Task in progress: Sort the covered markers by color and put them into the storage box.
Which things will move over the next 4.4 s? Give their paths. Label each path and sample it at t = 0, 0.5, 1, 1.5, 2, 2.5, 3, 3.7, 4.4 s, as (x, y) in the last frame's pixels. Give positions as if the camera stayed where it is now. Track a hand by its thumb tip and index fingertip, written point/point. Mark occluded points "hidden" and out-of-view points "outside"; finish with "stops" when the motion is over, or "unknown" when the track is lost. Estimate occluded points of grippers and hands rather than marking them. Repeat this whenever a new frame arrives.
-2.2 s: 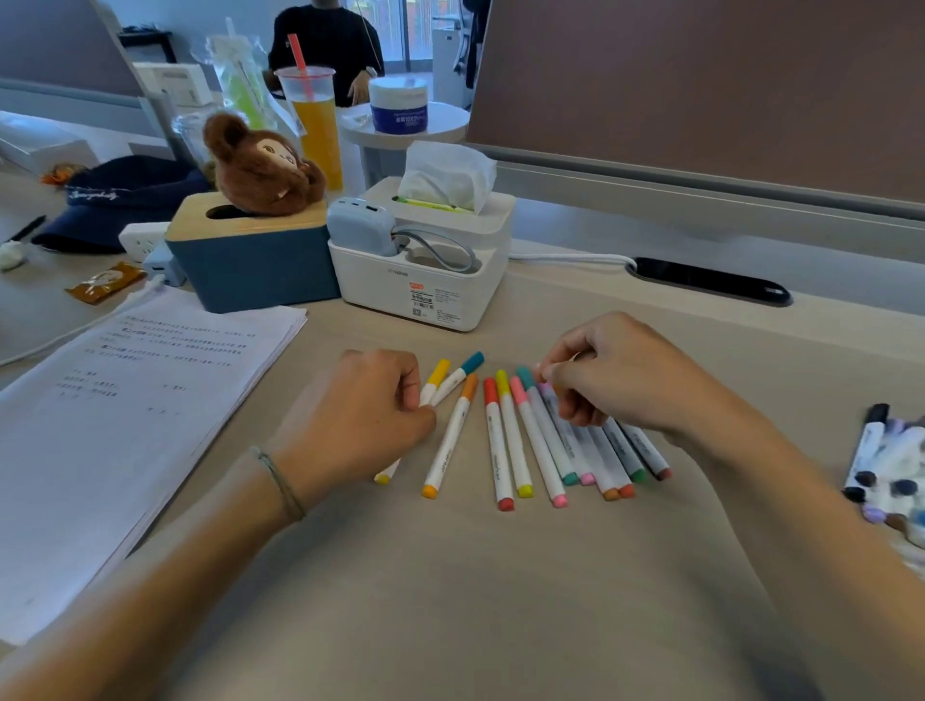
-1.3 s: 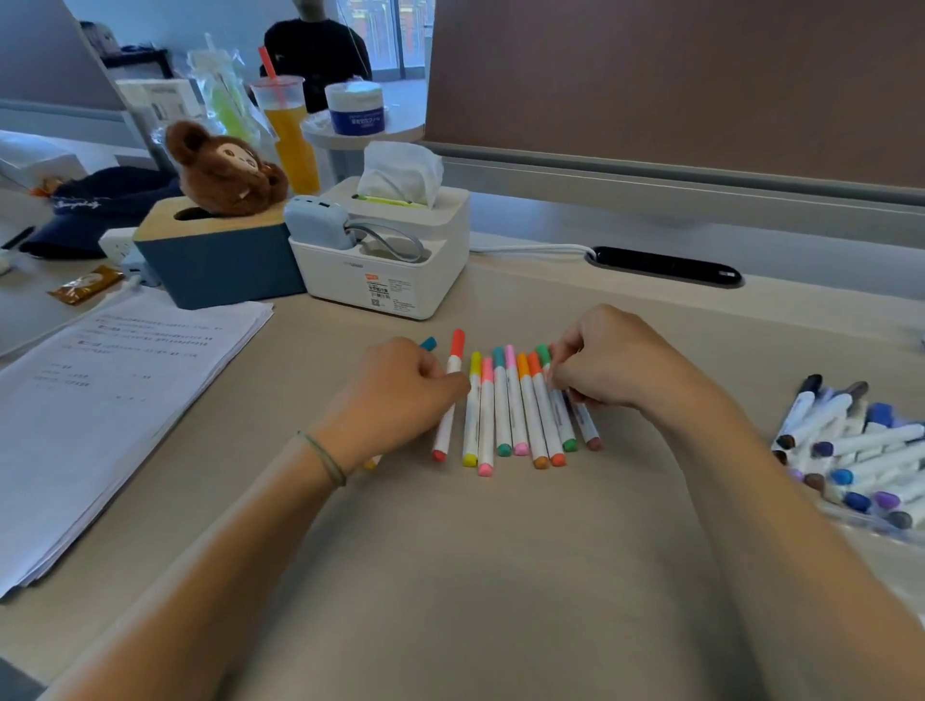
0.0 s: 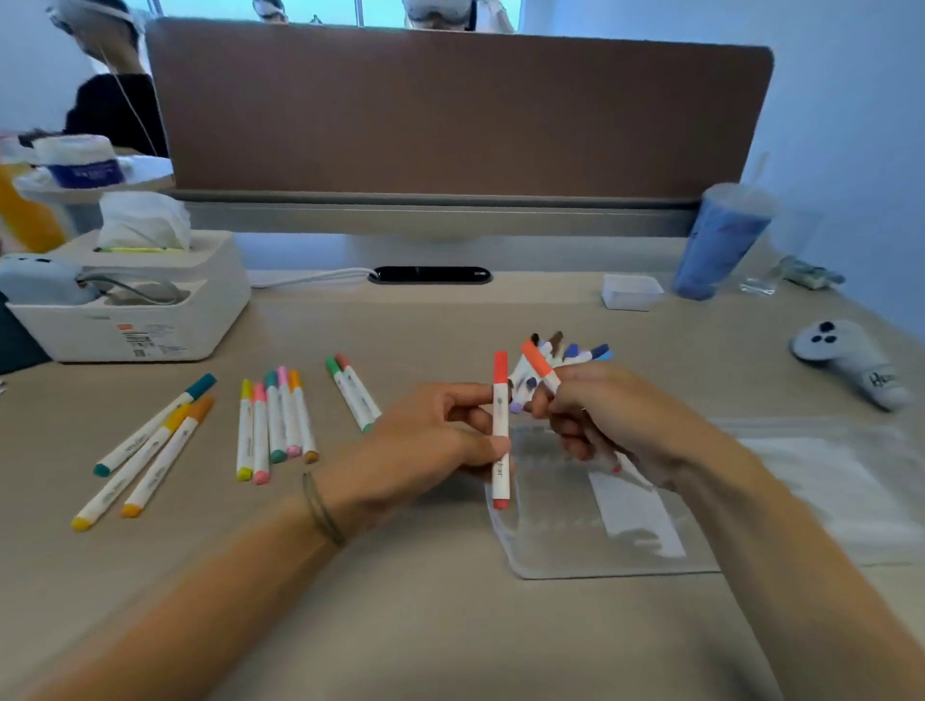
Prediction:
red-capped marker: (500, 429) (533, 495) (527, 503) (527, 496) (526, 497) (527, 496) (522, 495) (530, 520) (530, 520)
red-orange-capped marker: (555, 383) (560, 442) (547, 448) (578, 452) (555, 469) (545, 495) (536, 497) (546, 520) (546, 520)
dusty-rose-capped marker: (360, 389) (360, 389) (360, 389) (360, 389) (360, 389) (360, 389) (360, 389) (360, 389) (351, 416)
left hand: (499, 442)/(517, 398) (531, 504)/(521, 424) (561, 537)/(535, 434) (549, 529)/(531, 429) (548, 528)/(526, 426) (546, 524)/(526, 425) (532, 503)/(521, 428) (296, 422)/(305, 425) (253, 413)/(262, 424)
right hand: (546, 410)/(538, 421) (526, 458)/(536, 487) (508, 468)/(528, 475) (568, 453)/(551, 439) (525, 459)/(553, 487) (526, 477)/(548, 503) (518, 464)/(550, 491) (376, 375)/(372, 387) (354, 427)/(374, 423)

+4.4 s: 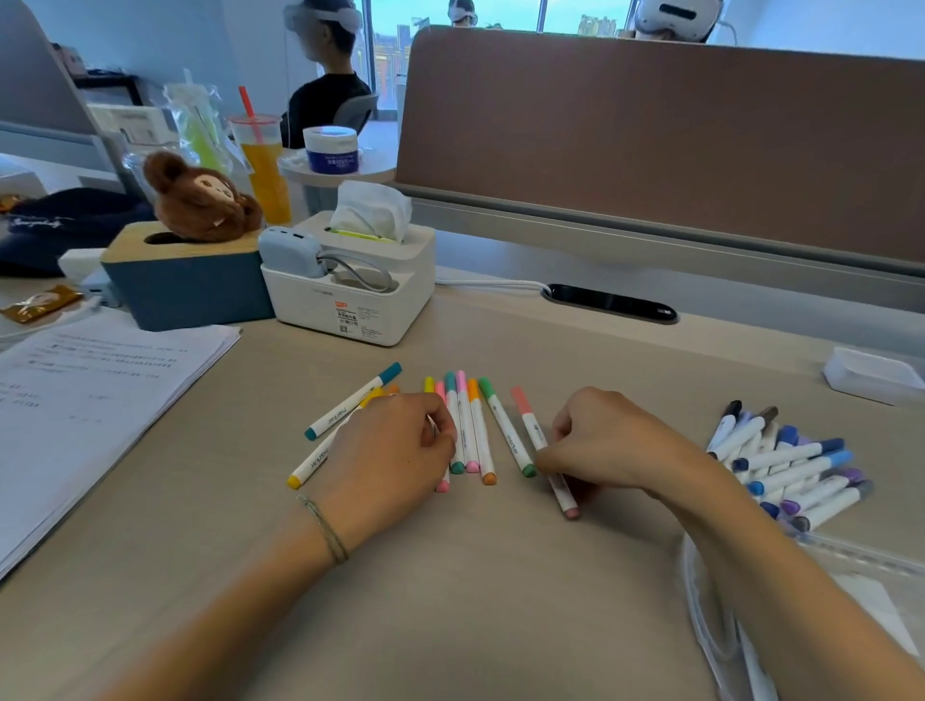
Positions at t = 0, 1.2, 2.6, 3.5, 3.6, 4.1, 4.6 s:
dusty-rose-capped marker: (545, 452) (577, 442) (794, 627) (779, 581) stops
lilac-pink-capped marker: (467, 421) (482, 425) (743, 572) (816, 589) (825, 593) (821, 641) (823, 646)
left hand: (449, 420)/(454, 433) (490, 435)/(478, 455) (809, 608)/(769, 583) (810, 609)/(822, 629) (819, 607)/(815, 621) (814, 674)/(785, 569) (774, 595)/(758, 565)
right hand: (540, 463)/(565, 466) (574, 436)/(577, 450) (753, 584)/(793, 640) (785, 541)/(815, 584) (802, 542)/(829, 589) (774, 586)/(815, 627) (774, 545)/(811, 598)

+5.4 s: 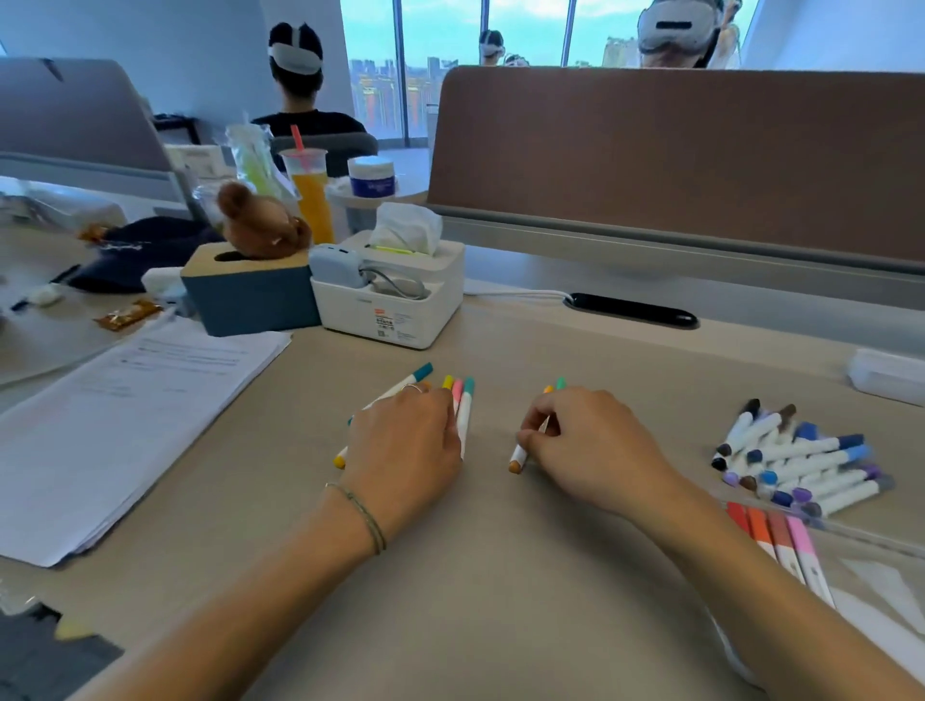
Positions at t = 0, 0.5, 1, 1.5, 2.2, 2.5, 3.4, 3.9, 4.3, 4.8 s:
bright-pink-capped marker: (457, 395) (457, 395) (427, 433) (370, 421) (345, 433) (389, 447) (862, 586) (869, 629) stops
ochre-capped marker: (402, 423) (402, 423) (402, 423) (402, 423) (396, 444) (450, 439) outside (917, 575) outside outside
left hand: (449, 413)/(447, 416) (452, 403)/(446, 401) (440, 420)/(441, 372) (375, 424)/(371, 378) (356, 432)/(352, 385) (397, 444)/(396, 381) (844, 529)/(842, 476) (835, 606)/(826, 521) (853, 538)/(840, 511) (847, 503)/(872, 516)
right hand: (522, 428)/(526, 440) (528, 425)/(530, 439) (526, 421)/(528, 437) (459, 399)/(466, 410) (395, 406)/(417, 400) (445, 404)/(451, 423) (822, 550)/(860, 583) (825, 581)/(849, 601) (823, 590)/(865, 602) (903, 573)/(877, 583)

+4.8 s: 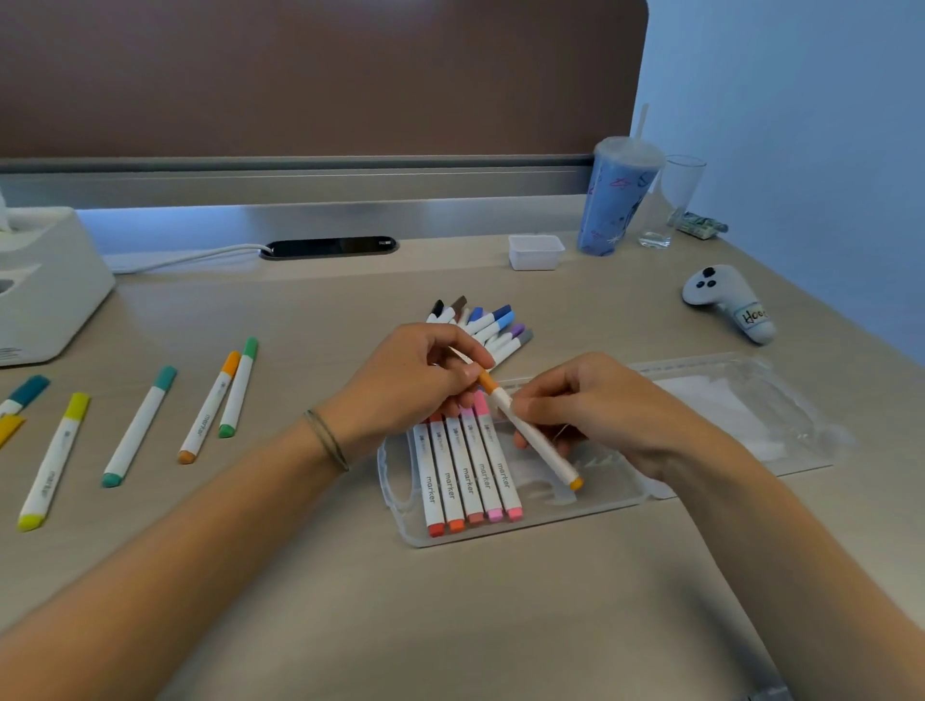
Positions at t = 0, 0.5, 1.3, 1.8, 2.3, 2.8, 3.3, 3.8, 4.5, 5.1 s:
ochre-capped marker: (526, 428) (510, 445) (518, 468) stops
orange-capped marker: (210, 408) (210, 408) (210, 408) (210, 408) (38, 425) outside outside (277, 412) (528, 435) (531, 449)
golden-yellow-capped marker: (9, 428) (9, 428) (9, 428) (9, 428) outside outside (2, 461) (354, 381) (559, 413) (559, 428)
left hand: (474, 364)/(490, 366) (482, 471)/(448, 435) (325, 407)/(320, 409) (205, 390)/(200, 376) (55, 419)/(41, 378) outside outside (305, 400)/(271, 325) (556, 428)/(528, 361) (571, 469)/(523, 386)
right hand: (510, 402)/(500, 417) (492, 425)/(510, 442) (375, 375)/(372, 387) (276, 378)/(276, 387) (148, 401)/(153, 413) outside outside (349, 376)/(345, 365) (557, 410)/(551, 403) (548, 424)/(551, 425)

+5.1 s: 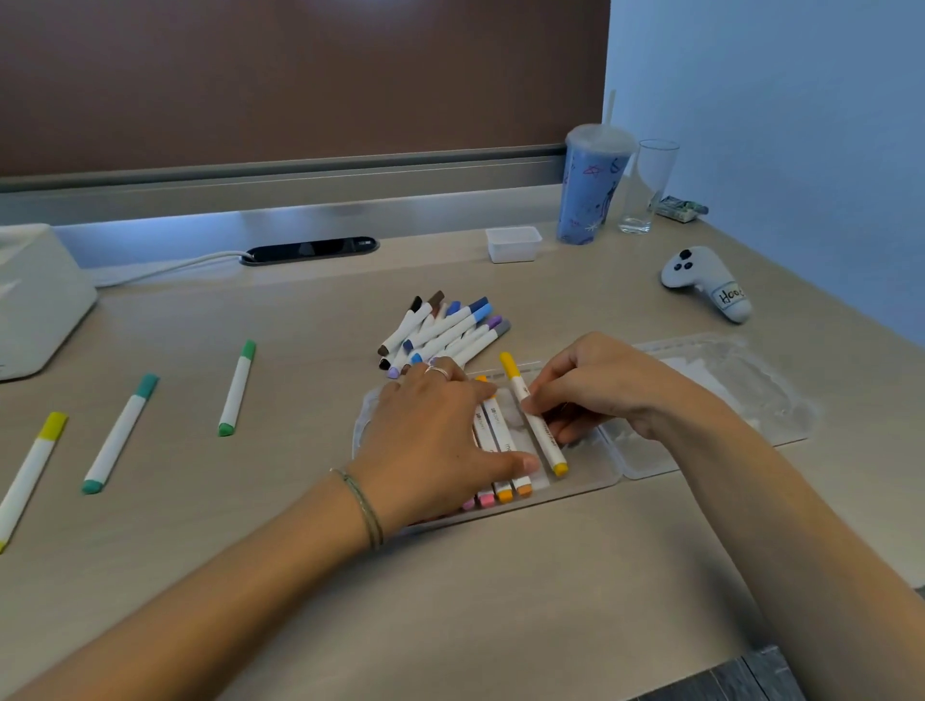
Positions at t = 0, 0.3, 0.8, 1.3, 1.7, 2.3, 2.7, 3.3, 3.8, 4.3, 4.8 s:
golden-yellow-capped marker: (533, 415) (530, 424) (519, 433) (513, 423) (508, 415) stops
lime-yellow-capped marker: (27, 480) (27, 480) (27, 480) (27, 480) (27, 480) (28, 445) (5, 453) outside outside (227, 412) (442, 391)
dark-teal-capped marker: outside outside outside outside outside outside outside outside outside (282, 325) (467, 332)
left hand: (542, 453)/(498, 376) (533, 455)/(500, 376) (521, 455)/(492, 384) (335, 418)/(338, 381) (143, 431)/(151, 397) (27, 451)/(15, 447) outside outside outside (262, 406)/(231, 342) (476, 388)/(448, 318)
right hand: (522, 412)/(526, 412) (515, 411)/(527, 422) (502, 416)/(520, 422) (347, 348)/(349, 350) (194, 379)/(195, 386) (168, 387)/(173, 397) (183, 373)/(182, 388) outside outside (268, 365)/(271, 379) (439, 368)/(455, 385)

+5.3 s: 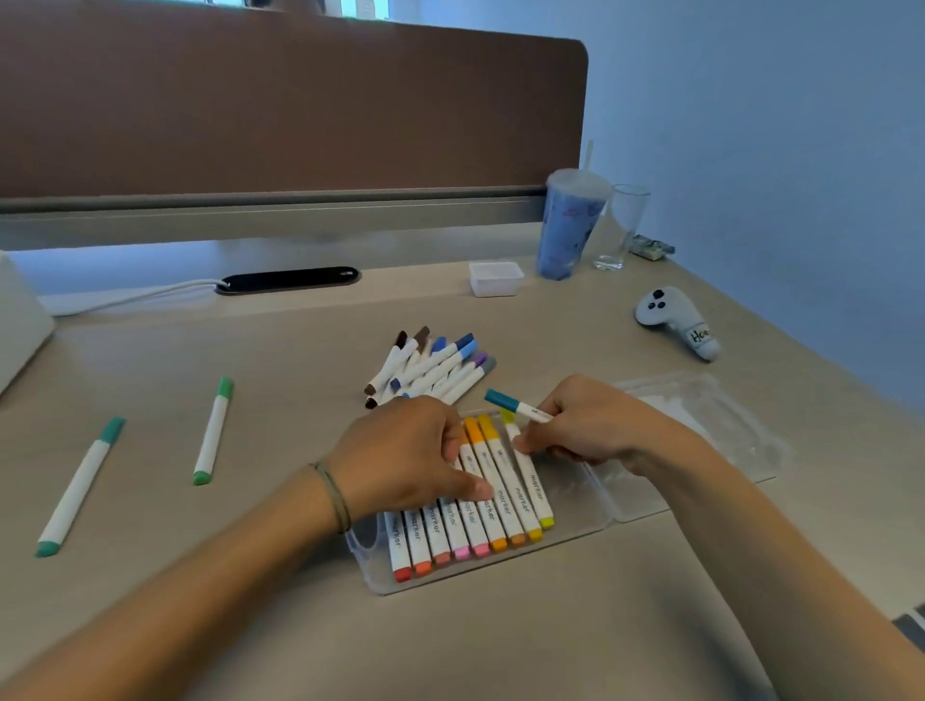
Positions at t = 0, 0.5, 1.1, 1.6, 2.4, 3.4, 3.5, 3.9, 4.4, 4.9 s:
lime-yellow-capped marker: (528, 470) (525, 473) (514, 454) stops
dark-teal-capped marker: (532, 412) (536, 414) (544, 455) (539, 468) (535, 447) stops
turquoise-capped marker: (79, 487) (79, 487) (79, 487) (79, 487) hidden (64, 463) (65, 463) (211, 444) (506, 434) (557, 457)
green-capped marker: (212, 431) (212, 431) (212, 431) (212, 431) (212, 431) (198, 433) (199, 431) (309, 408) (548, 408) (586, 440)
left hand: (492, 483)/(452, 459) (492, 483)/(445, 462) (488, 483)/(444, 463) (489, 482)/(443, 464) (191, 443)/(168, 452) (80, 458)/(39, 460) (81, 459)/(48, 453) (233, 455)/(185, 331) (516, 430)/(491, 361) (571, 452)/(542, 384)
right hand: (508, 436)/(524, 445) (509, 447)/(523, 441) (520, 432)/(529, 442) (512, 442)/(534, 449) (261, 397)/(262, 413) (180, 425)/(222, 417) (187, 424)/(223, 429) (294, 391)/(317, 416) (536, 393)/(544, 411) (573, 422)/(581, 438)

